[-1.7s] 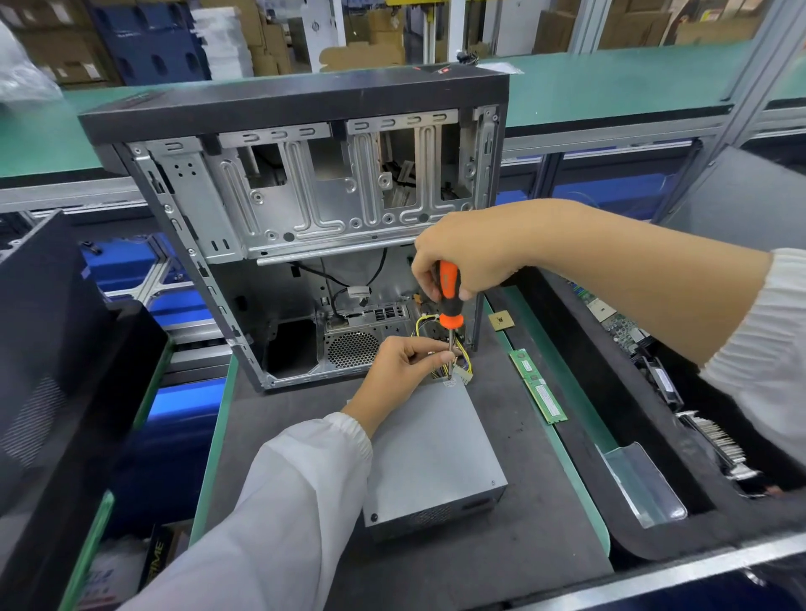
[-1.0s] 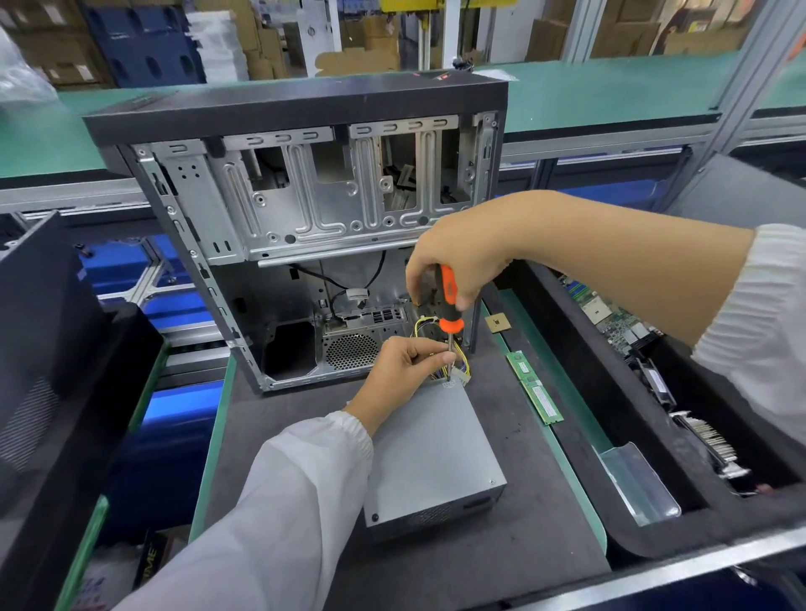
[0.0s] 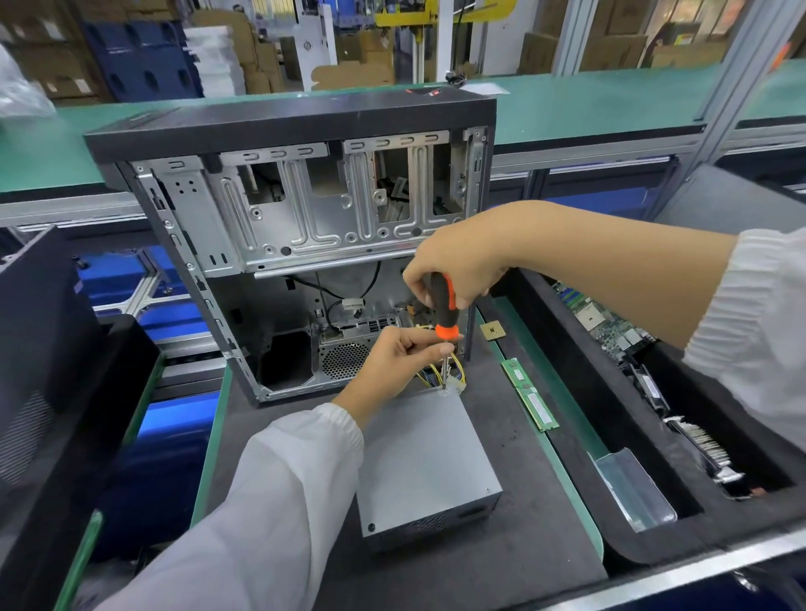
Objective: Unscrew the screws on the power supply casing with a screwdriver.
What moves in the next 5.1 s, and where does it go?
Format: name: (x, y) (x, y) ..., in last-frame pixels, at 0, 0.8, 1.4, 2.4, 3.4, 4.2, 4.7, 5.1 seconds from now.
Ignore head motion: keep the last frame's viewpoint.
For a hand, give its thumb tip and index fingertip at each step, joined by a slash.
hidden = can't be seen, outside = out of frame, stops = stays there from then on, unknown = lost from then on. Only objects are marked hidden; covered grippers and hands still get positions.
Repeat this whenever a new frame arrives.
orange and black screwdriver: (447, 322) (450, 319) (453, 319) (443, 320) (447, 317) (459, 313) (439, 305) (407, 340)
left hand: (448, 349)/(455, 336) (457, 338)/(452, 341) (458, 340)/(449, 344) (454, 340)/(450, 343) (448, 384)/(443, 384) (446, 380)/(443, 381) (376, 359)/(377, 367) (322, 422)/(332, 430)
right hand: (451, 302)/(433, 297) (410, 297)/(468, 278) (412, 291)/(475, 282) (406, 307)/(451, 285) (427, 288)/(448, 280) (463, 295)/(449, 292) (434, 286)/(440, 282) (376, 310)/(402, 305)

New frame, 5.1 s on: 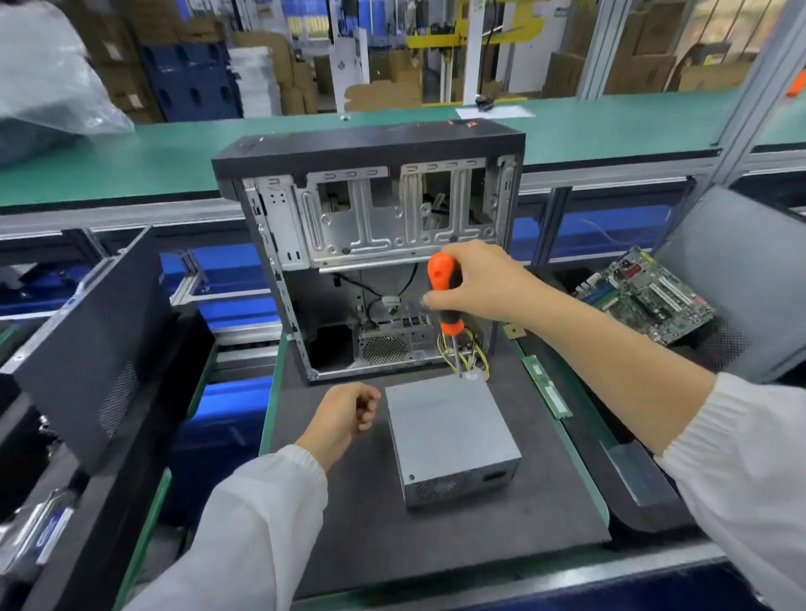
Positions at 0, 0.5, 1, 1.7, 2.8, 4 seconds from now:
orange and black screwdriver: (451, 320) (428, 398) (427, 420) (422, 425) (415, 428) (407, 420)
left hand: (369, 394)/(378, 399) (411, 446)/(388, 461) (413, 464)/(396, 472) (411, 460)/(398, 474) (411, 462)/(400, 475) (415, 453)/(422, 452)
right hand: (426, 296)/(449, 292) (415, 350)/(442, 365) (411, 370)/(440, 375) (406, 374)/(433, 379) (391, 380)/(424, 376) (378, 388)/(421, 379)

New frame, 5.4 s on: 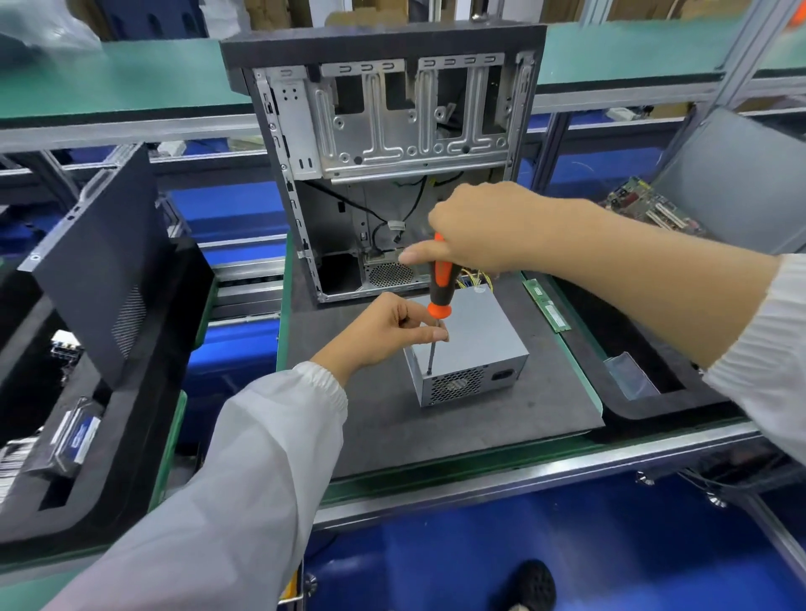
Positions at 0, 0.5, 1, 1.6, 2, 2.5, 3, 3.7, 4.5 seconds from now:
left hand: (450, 331)/(452, 333) (453, 322)/(455, 330) (453, 320)/(454, 332) (453, 318)/(456, 324) (452, 318)/(457, 324) (457, 318)/(458, 328) (456, 320)/(458, 330) (449, 322)/(454, 329) (441, 372)/(438, 360)
right hand: (396, 256)/(458, 240) (409, 258)/(466, 249) (403, 264)/(467, 244) (412, 255)/(459, 250) (397, 266)/(459, 247) (407, 285)/(438, 249) (429, 290)/(413, 260) (401, 258)/(458, 251) (459, 267)/(429, 288)

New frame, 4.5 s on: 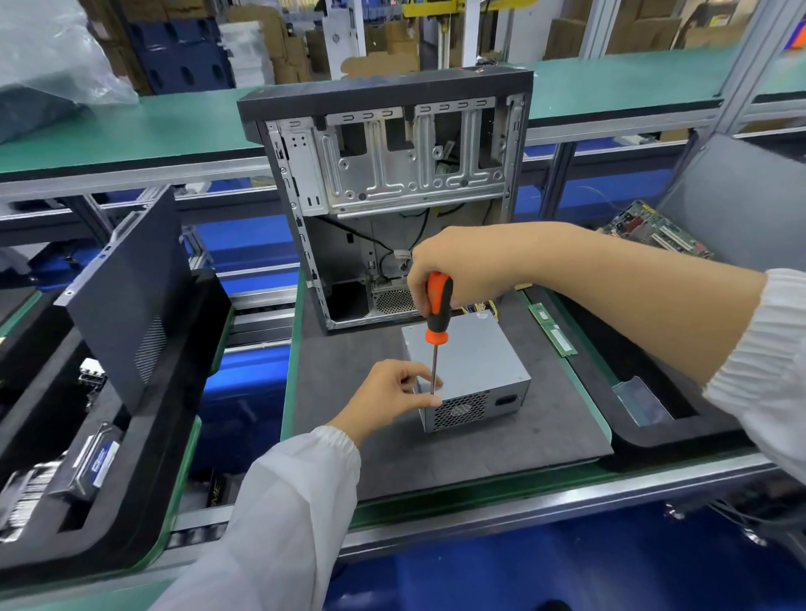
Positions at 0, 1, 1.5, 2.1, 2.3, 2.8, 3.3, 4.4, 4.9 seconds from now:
orange and black screwdriver: (437, 329) (517, 301) (565, 305) (567, 312) (567, 312) (564, 311) (562, 314) (550, 319) (560, 318)
left hand: (442, 397)/(439, 385) (436, 348)/(434, 363) (487, 339)/(505, 349) (518, 363)/(522, 357) (517, 361)/(523, 356) (521, 363)/(522, 355) (522, 362)/(522, 356) (527, 360)/(529, 351) (539, 357)/(537, 357)
right hand: (452, 295)/(424, 316) (522, 277)/(507, 282) (554, 278)/(558, 278) (557, 284)/(560, 286) (559, 283)/(560, 286) (554, 286)/(557, 287) (555, 287)/(555, 288) (518, 287)/(534, 288) (517, 287)/(582, 272)

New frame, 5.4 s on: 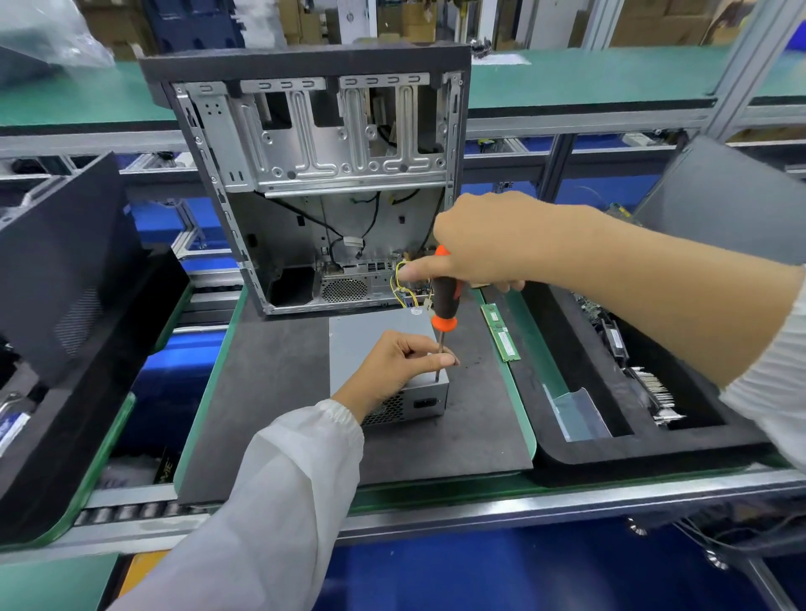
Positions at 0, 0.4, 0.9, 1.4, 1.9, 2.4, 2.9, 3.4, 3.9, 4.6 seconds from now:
left hand: (451, 360)/(456, 362) (448, 351)/(451, 354) (450, 357)/(452, 357) (453, 356)/(455, 354) (453, 355)/(456, 353) (454, 357)/(455, 357) (453, 354)/(456, 354) (451, 353)/(455, 353) (448, 355)/(452, 353) (453, 363)/(439, 366)
right hand: (398, 272)/(472, 261) (396, 284)/(436, 262) (401, 297)/(442, 265) (411, 307)/(439, 265) (430, 308)/(411, 285) (451, 301)/(431, 283) (453, 303)/(424, 287) (456, 301)/(429, 287) (451, 298)/(419, 287) (404, 280)/(466, 271)

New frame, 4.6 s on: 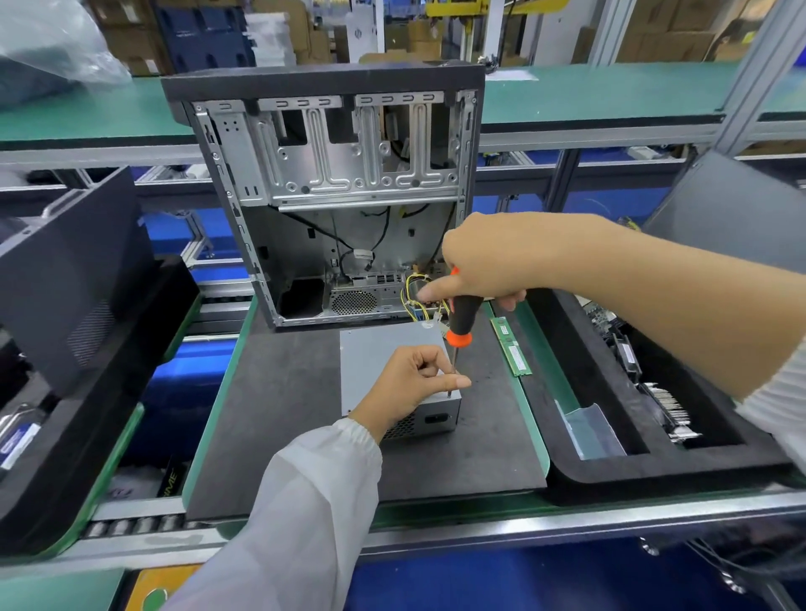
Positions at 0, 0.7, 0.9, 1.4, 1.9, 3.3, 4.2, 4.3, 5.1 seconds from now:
orange and black screwdriver: (460, 330) (465, 328) (462, 328) (455, 330) (458, 325) (504, 361) (521, 367) (521, 340) (504, 306)
grey metal power supply: (399, 380) (399, 380) (399, 380) (399, 380) (399, 380) (399, 380) (395, 374) (391, 364) (390, 344)
left hand: (466, 379)/(452, 381) (461, 369)/(464, 369) (460, 375)/(455, 380) (467, 379)/(455, 383) (459, 394)/(451, 390) (326, 366)/(331, 360) (330, 401)/(341, 416) (322, 397)/(317, 417) (345, 318)/(336, 338)
right hand: (419, 296)/(481, 287) (476, 306)/(455, 301) (421, 312)/(477, 291) (410, 307)/(463, 284) (476, 295)/(444, 298) (459, 331)/(468, 333) (442, 392)/(471, 372) (432, 359)/(465, 358) (421, 307)/(453, 308)

